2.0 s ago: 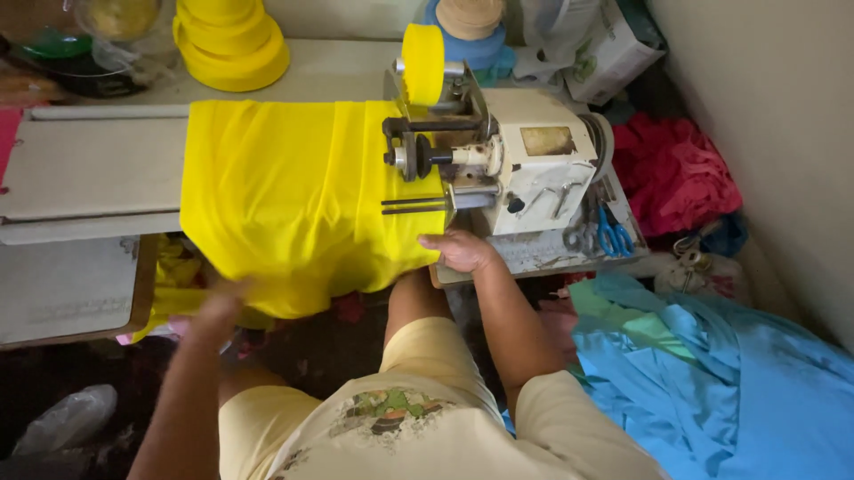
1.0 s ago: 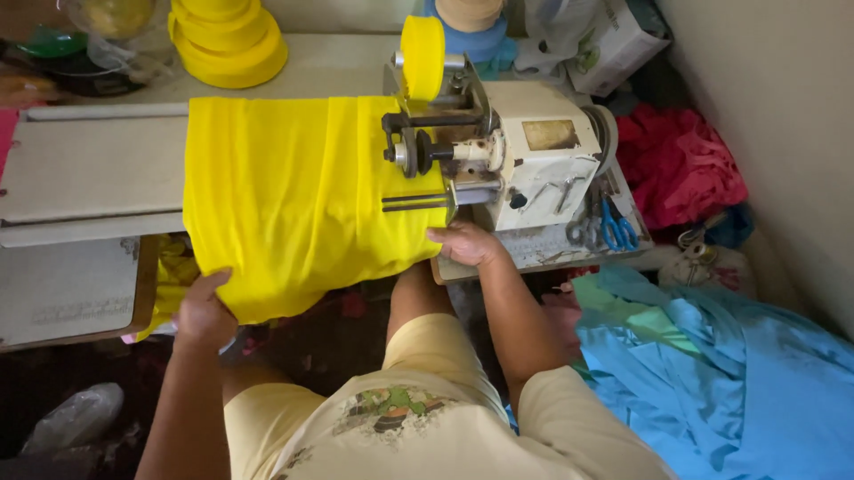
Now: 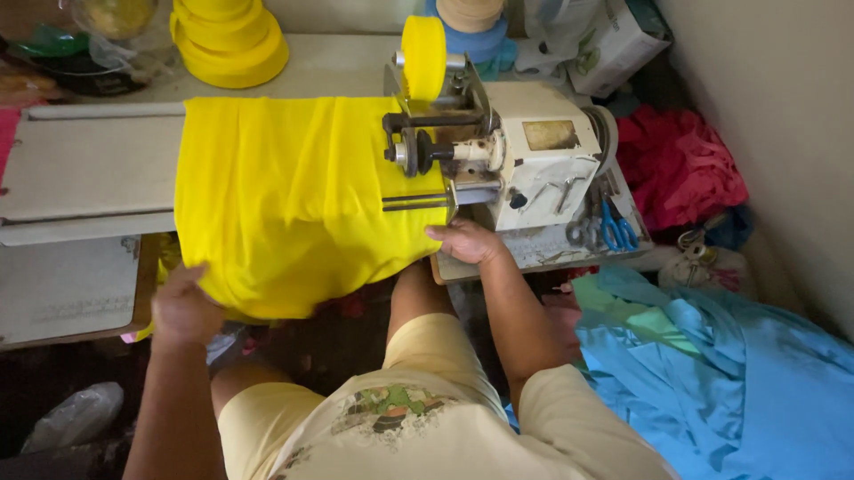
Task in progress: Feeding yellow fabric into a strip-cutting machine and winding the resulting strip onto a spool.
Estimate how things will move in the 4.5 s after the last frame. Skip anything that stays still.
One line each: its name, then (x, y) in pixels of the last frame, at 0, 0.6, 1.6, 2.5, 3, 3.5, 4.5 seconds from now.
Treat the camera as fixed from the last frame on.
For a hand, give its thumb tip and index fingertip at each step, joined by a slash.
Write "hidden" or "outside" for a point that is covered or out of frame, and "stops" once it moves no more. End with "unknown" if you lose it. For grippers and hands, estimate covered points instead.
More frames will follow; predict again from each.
left hand: (225, 299)/(216, 269) (261, 288)/(259, 289) (263, 297)/(252, 304) (212, 286)/(218, 268) (250, 278)/(236, 294) (234, 271)/(226, 268) (246, 292)/(231, 289)

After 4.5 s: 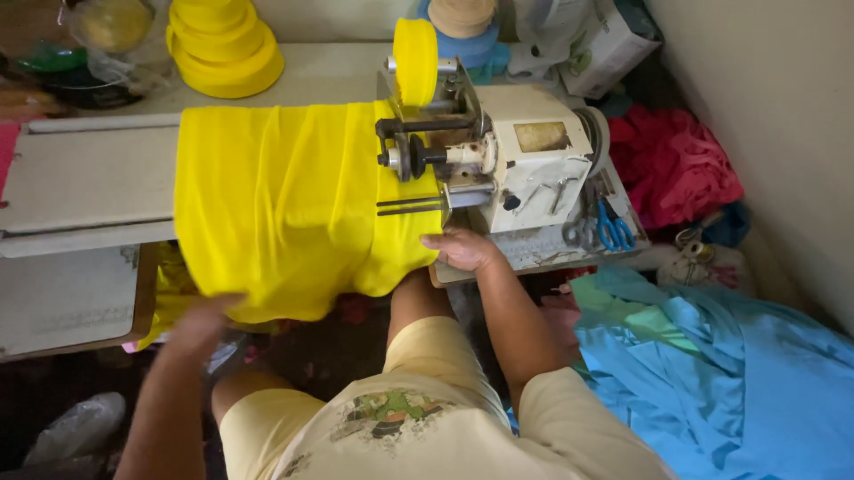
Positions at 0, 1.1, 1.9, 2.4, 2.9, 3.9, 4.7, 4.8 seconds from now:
left hand: (247, 298)/(233, 295) (234, 301)/(234, 280) (247, 292)/(244, 287) (282, 296)/(262, 295) (266, 288)/(257, 286) (267, 321)/(258, 318) (239, 274)/(230, 272) (228, 274)/(231, 261)

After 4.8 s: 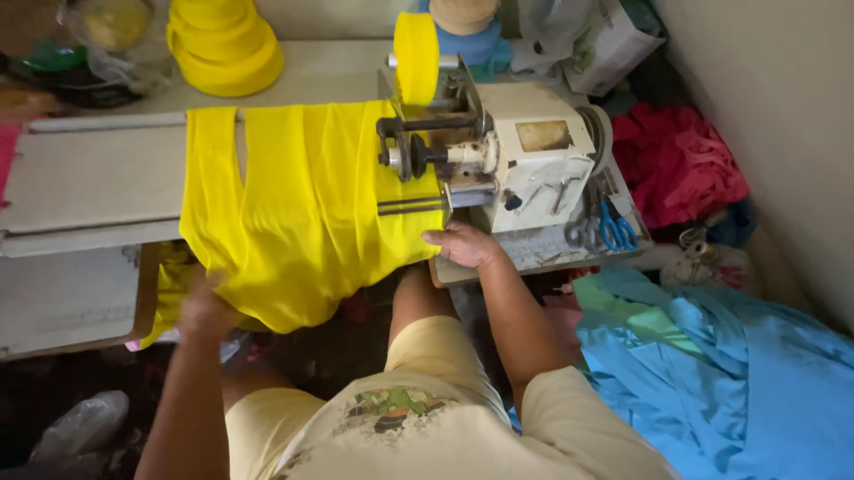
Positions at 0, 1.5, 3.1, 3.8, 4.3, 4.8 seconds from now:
left hand: (232, 273)/(235, 260) (224, 272)/(223, 275) (262, 284)/(256, 282) (265, 284)/(260, 284) (259, 293)/(248, 283) (270, 282)/(264, 281)

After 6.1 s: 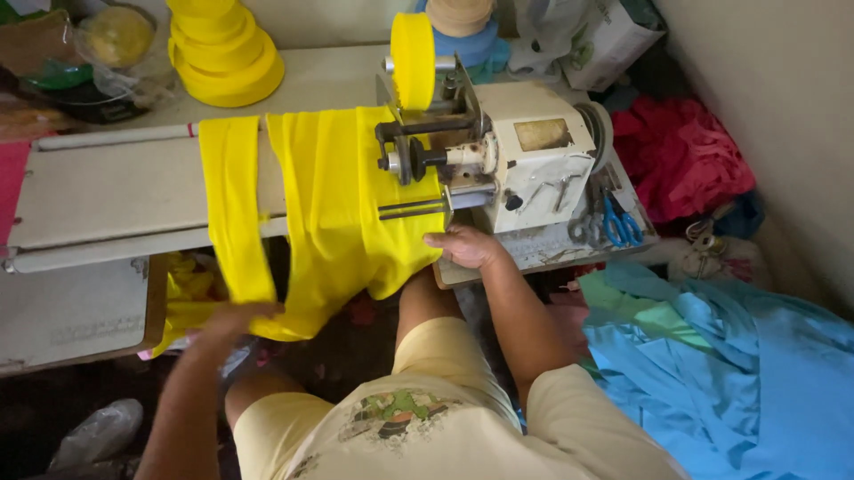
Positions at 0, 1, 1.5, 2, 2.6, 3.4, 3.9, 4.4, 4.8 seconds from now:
yellow fabric piece: (323, 211) (305, 208) (302, 206) (296, 215) (299, 218) (291, 209) (297, 206) (299, 214) (301, 211)
left hand: (271, 306)/(251, 304) (266, 305)/(253, 297) (230, 278)/(237, 257) (228, 289)/(228, 282) (277, 337)/(259, 328) (205, 305)/(206, 268) (236, 295)/(228, 268) (249, 303)/(249, 297) (258, 300)/(253, 308)

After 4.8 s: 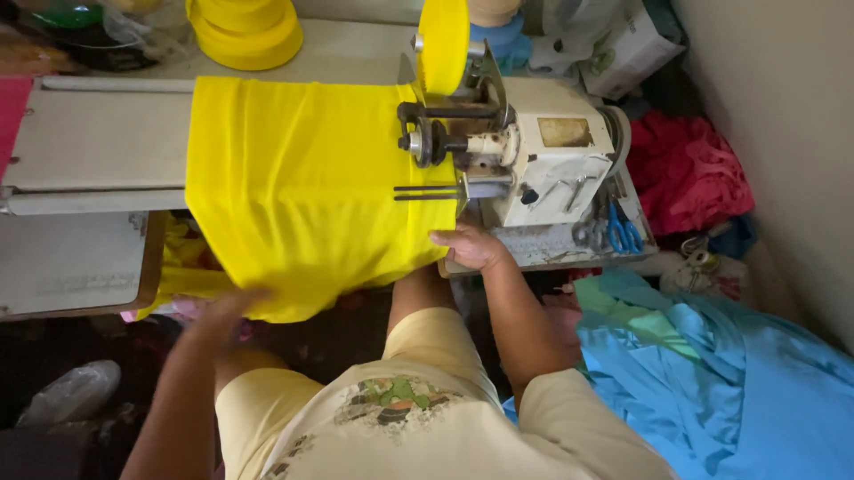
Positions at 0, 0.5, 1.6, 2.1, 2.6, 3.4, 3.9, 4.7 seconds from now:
yellow fabric piece: (312, 195) (315, 192) (344, 187) (345, 189) (346, 190) (316, 178) (316, 182) (327, 186)
left hand: (259, 281)/(251, 288) (260, 271)/(253, 272) (307, 264)/(309, 262) (308, 287)/(308, 283) (315, 310)/(308, 303) (255, 265)/(253, 249) (262, 261)/(257, 259) (258, 297)/(242, 285)
right hand: (428, 234)/(415, 229) (431, 237)/(417, 236) (440, 214)/(428, 217) (437, 215)/(419, 210) (434, 215)/(417, 216) (431, 227)/(415, 221) stops

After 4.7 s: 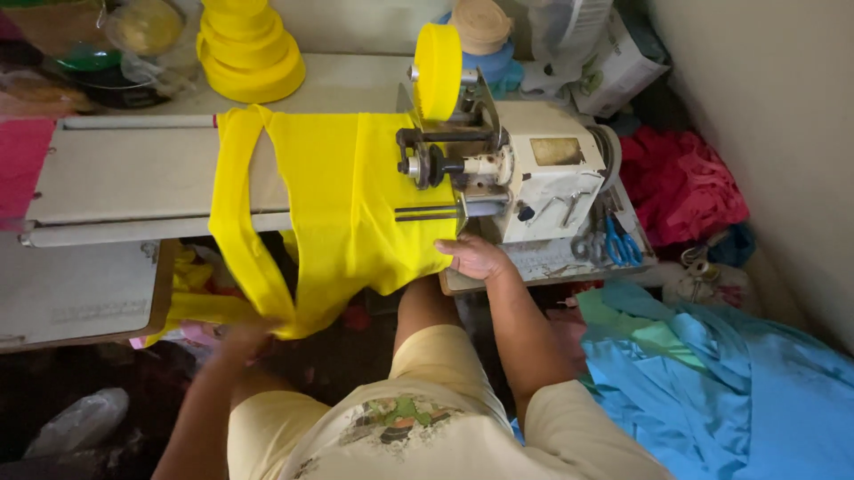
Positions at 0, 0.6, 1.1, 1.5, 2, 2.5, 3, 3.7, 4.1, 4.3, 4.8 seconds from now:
yellow fabric piece: (334, 213) (320, 215) (316, 212) (314, 215) (318, 210) (311, 217) (317, 214) (319, 223) (320, 216) (320, 220) (324, 210)
left hand: (266, 323)/(250, 311) (281, 300)/(261, 310) (265, 303)/(259, 301) (257, 297)/(260, 291) (279, 302)/(257, 302) (241, 312)/(242, 291) (284, 314)/(271, 318) (293, 311)/(272, 319) (285, 305)/(275, 308) (267, 295)/(259, 291) (284, 304)/(284, 294)

